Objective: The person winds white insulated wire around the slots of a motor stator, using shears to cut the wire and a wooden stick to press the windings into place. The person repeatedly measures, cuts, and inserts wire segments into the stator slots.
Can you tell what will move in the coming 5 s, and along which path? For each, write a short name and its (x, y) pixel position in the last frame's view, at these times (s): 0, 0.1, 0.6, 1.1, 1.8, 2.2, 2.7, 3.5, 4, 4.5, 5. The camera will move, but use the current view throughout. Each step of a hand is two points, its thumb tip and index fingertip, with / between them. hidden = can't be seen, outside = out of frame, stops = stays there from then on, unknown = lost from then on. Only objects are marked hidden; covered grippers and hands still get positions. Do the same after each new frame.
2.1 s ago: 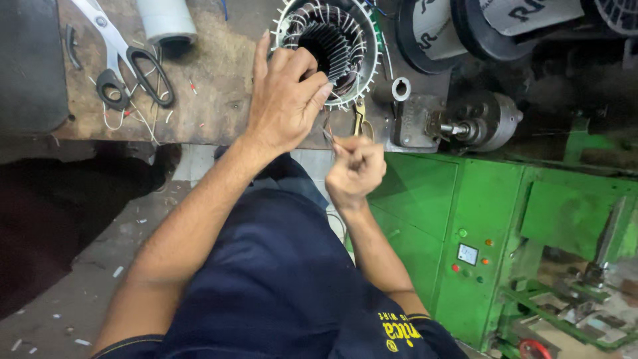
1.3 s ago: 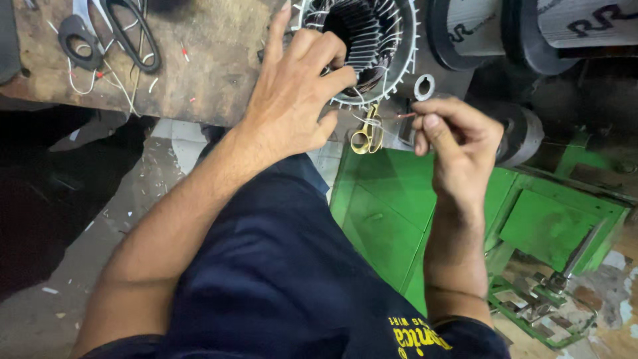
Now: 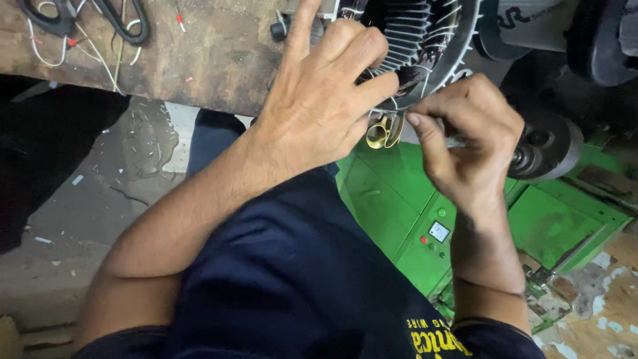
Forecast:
dark flat stick: hidden hidden hidden hidden hidden hidden hidden hidden (395, 120) (465, 130) (455, 122)
left hand: (365, 111)/(376, 90) (363, 104)/(376, 91) (365, 100)/(378, 87) (366, 100)/(381, 84) (371, 103)/(382, 87) (374, 108)/(381, 93) (365, 108)/(374, 104) (355, 115)/(353, 122) (360, 112)/(371, 95) (370, 87)/(366, 100) (378, 80)/(369, 104)
right hand: (413, 112)/(419, 105) (413, 107)/(418, 101) (417, 107)/(425, 103) (412, 119)/(421, 118) (413, 119)/(419, 117) (397, 117)/(409, 122) (382, 130)/(395, 129) (402, 187)/(393, 164) (387, 146)/(420, 105) (507, 168)/(481, 118) (465, 139)/(441, 106)

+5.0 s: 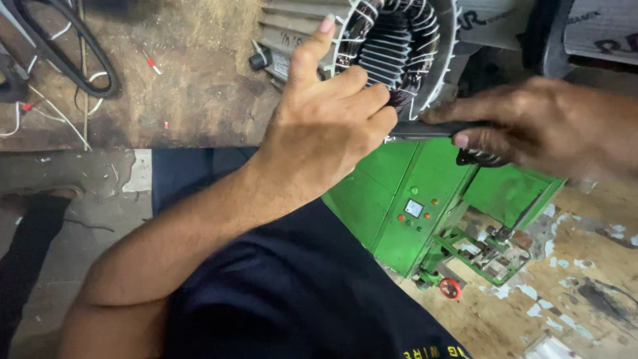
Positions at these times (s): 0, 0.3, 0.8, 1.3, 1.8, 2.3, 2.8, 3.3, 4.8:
white binding thread: (386, 133) (386, 133) (386, 133) (386, 133) (386, 133) (386, 133) (386, 133) (385, 161) (366, 150)
dark flat stick: (434, 129) (420, 151) (418, 159) (403, 132) (404, 121) (408, 132) (357, 127) (402, 133) hidden
left hand: (367, 106)/(360, 128) (373, 103)/(365, 128) (360, 113)/(357, 129) (349, 127)/(360, 118) (357, 130)/(370, 114) (350, 127)/(364, 119) (342, 131)/(357, 110) (351, 129)/(372, 102) (352, 123)/(362, 102)
right hand: (449, 150)/(422, 118) (424, 164)/(405, 118) (431, 183)/(422, 148) (431, 158)/(416, 131) (438, 136)/(422, 122) (428, 158)/(419, 125) (354, 133)/(371, 101) (364, 174)/(355, 160) (357, 174)/(341, 171)

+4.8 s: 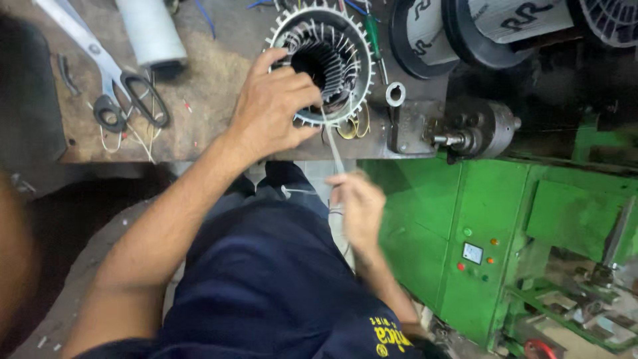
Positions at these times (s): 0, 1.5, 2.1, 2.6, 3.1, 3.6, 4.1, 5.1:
white binding thread: (333, 148) (416, 163) (340, 121) (339, 122) (331, 110) (334, 121) (338, 157) (347, 123)
thin copper wire needle: (299, 190) (518, 230) (374, 143) (349, 123) (314, 84) (323, 133) (376, 154) (360, 112)
left hand: (316, 126)/(314, 106) (314, 127)/(316, 104) (314, 126)/(322, 104) (317, 123)/(318, 107) (327, 121)/(316, 109) (323, 99)/(317, 101) (306, 129)/(317, 107) (306, 129)/(318, 103)
right hand: (335, 172)/(324, 172) (508, 294)/(545, 218) (406, 154)/(399, 144) (376, 126)/(360, 121) (331, 126)/(336, 115) (337, 144)/(330, 132) (395, 160)/(387, 148) (371, 102)/(365, 104)

